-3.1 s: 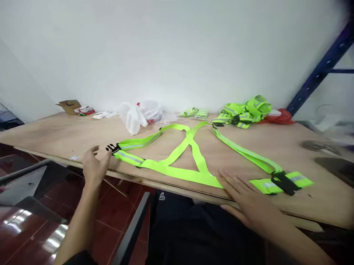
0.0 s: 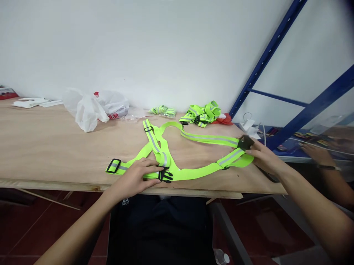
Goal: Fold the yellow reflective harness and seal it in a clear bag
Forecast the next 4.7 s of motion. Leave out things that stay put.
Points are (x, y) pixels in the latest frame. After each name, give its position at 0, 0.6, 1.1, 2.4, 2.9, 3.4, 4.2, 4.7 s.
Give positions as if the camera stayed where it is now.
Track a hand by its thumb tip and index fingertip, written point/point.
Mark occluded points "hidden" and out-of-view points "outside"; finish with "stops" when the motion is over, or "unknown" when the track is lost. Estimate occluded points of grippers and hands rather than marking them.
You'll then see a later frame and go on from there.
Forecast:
neon yellow reflective harness: (174, 153) (166, 154) (163, 156) (167, 156) (169, 150) (167, 155) stops
left hand: (159, 180)/(166, 170) (158, 171)/(161, 159) (159, 172)/(161, 159) (123, 176)/(128, 161) (125, 162)/(127, 152) (124, 163)/(126, 152) (121, 175)/(123, 164) (132, 175)/(133, 156)
right hand: (242, 145)/(236, 137) (197, 167)/(191, 153) (187, 171)/(182, 156) (216, 185)/(212, 170) (233, 158)/(222, 153) (212, 171)/(207, 162) (217, 177)/(211, 166) (215, 176)/(210, 159)

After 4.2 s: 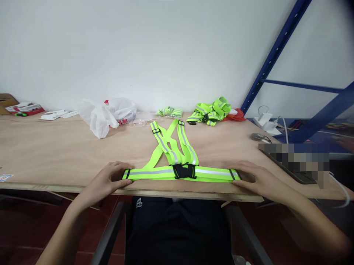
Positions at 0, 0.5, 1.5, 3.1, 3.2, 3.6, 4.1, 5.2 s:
left hand: (132, 180)/(134, 168) (143, 180)/(143, 161) (186, 214)/(193, 183) (186, 186)/(189, 180) (186, 186)/(189, 180) (182, 187)/(188, 179) stops
right hand: (231, 180)/(224, 167) (229, 179)/(222, 160) (181, 129)/(178, 127) unknown

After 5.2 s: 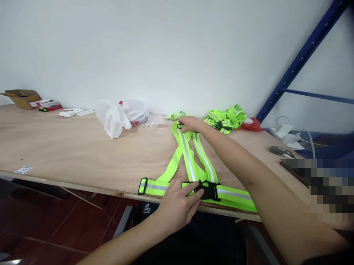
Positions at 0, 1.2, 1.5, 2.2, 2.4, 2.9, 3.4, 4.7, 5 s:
neon yellow reflective harness: (192, 168) (193, 171) (195, 171) (201, 162) (199, 163) (197, 164) (198, 165) (208, 162) (207, 162)
left hand: (199, 199)/(205, 191) (202, 213)/(207, 187) (204, 212)/(206, 184) (172, 184)/(184, 169) (161, 190)/(170, 180) (154, 189)/(157, 173) (157, 181)/(158, 168) (247, 192)/(242, 169) (245, 189)/(245, 177)
right hand: (184, 130)/(181, 127) (185, 158)/(184, 142) (249, 179)/(236, 164) (251, 186)/(244, 173) (251, 183)/(244, 169) (216, 194)/(207, 180) (215, 191)/(207, 181) (265, 192)/(255, 183) (264, 191)/(254, 177)

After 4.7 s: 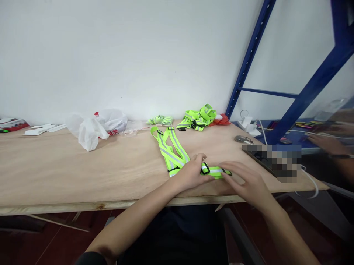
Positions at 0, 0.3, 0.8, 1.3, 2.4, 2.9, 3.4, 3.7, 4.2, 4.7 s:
neon yellow reflective harness: (180, 158) (181, 159) (182, 160) (183, 159) (182, 160) (174, 157) (173, 152) (173, 153) (173, 153) (175, 156)
left hand: (213, 178)/(208, 159) (211, 176)/(212, 166) (214, 181)/(214, 169) (214, 188)/(215, 173) (210, 194)/(203, 174) (208, 200)/(198, 181) (177, 172)/(177, 178) (176, 172)/(175, 173) (173, 176)/(177, 175) (177, 173)/(179, 169)
right hand: (222, 175)/(215, 169) (225, 175)/(219, 164) (226, 174)/(219, 165) (227, 170)/(221, 159) (228, 170)/(223, 157) (169, 179)/(163, 169) (170, 179)/(163, 173) (176, 178)/(165, 170) (175, 178)/(167, 159) (189, 178)/(179, 165)

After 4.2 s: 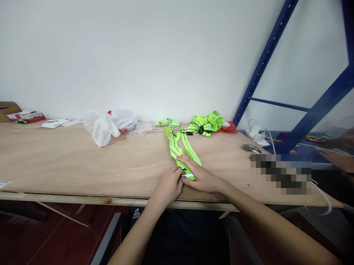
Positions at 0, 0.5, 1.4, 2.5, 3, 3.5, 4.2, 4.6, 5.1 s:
neon yellow reflective harness: (183, 155) (183, 159) (184, 171) (183, 173) (182, 165) (180, 164) (181, 176) (181, 171) (184, 167)
left hand: (181, 177)/(185, 177) (185, 175)/(186, 172) (181, 201)/(182, 198) (184, 206)/(182, 199) (183, 168)/(181, 173) (182, 169)/(179, 165) (189, 214)/(185, 184) (185, 195)/(186, 182) (177, 170)/(176, 178)
right hand: (183, 180)/(176, 160) (196, 181)/(187, 167) (196, 199)/(188, 189) (201, 200)/(189, 193) (190, 172)/(190, 172) (188, 177)/(183, 167) (188, 205)/(187, 181) (193, 195)/(187, 183) (189, 173)/(190, 177)

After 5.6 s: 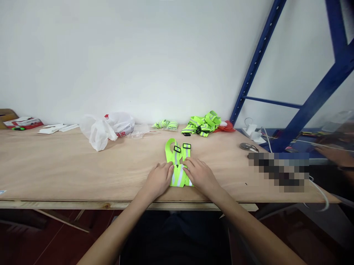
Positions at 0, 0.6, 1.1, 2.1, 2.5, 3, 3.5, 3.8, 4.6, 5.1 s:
neon yellow reflective harness: (179, 166) (180, 174) (182, 177) (183, 180) (184, 172) (184, 165) (183, 164) (182, 166) (185, 180) (183, 171)
left hand: (173, 166)/(174, 170) (177, 182)/(178, 171) (183, 197)/(183, 179) (185, 212)/(187, 185) (186, 191)/(182, 181) (185, 157)/(179, 161) (181, 171)/(183, 162) (185, 180)/(183, 164) (186, 174)/(181, 172) (181, 159)/(175, 163)
right hand: (185, 168)/(182, 166) (184, 193)/(181, 174) (181, 201)/(182, 178) (191, 206)/(183, 185) (189, 190)/(186, 179) (185, 164)/(190, 164) (185, 166)/(187, 167) (185, 179)/(184, 165) (187, 178)/(191, 179) (185, 162)/(185, 166)

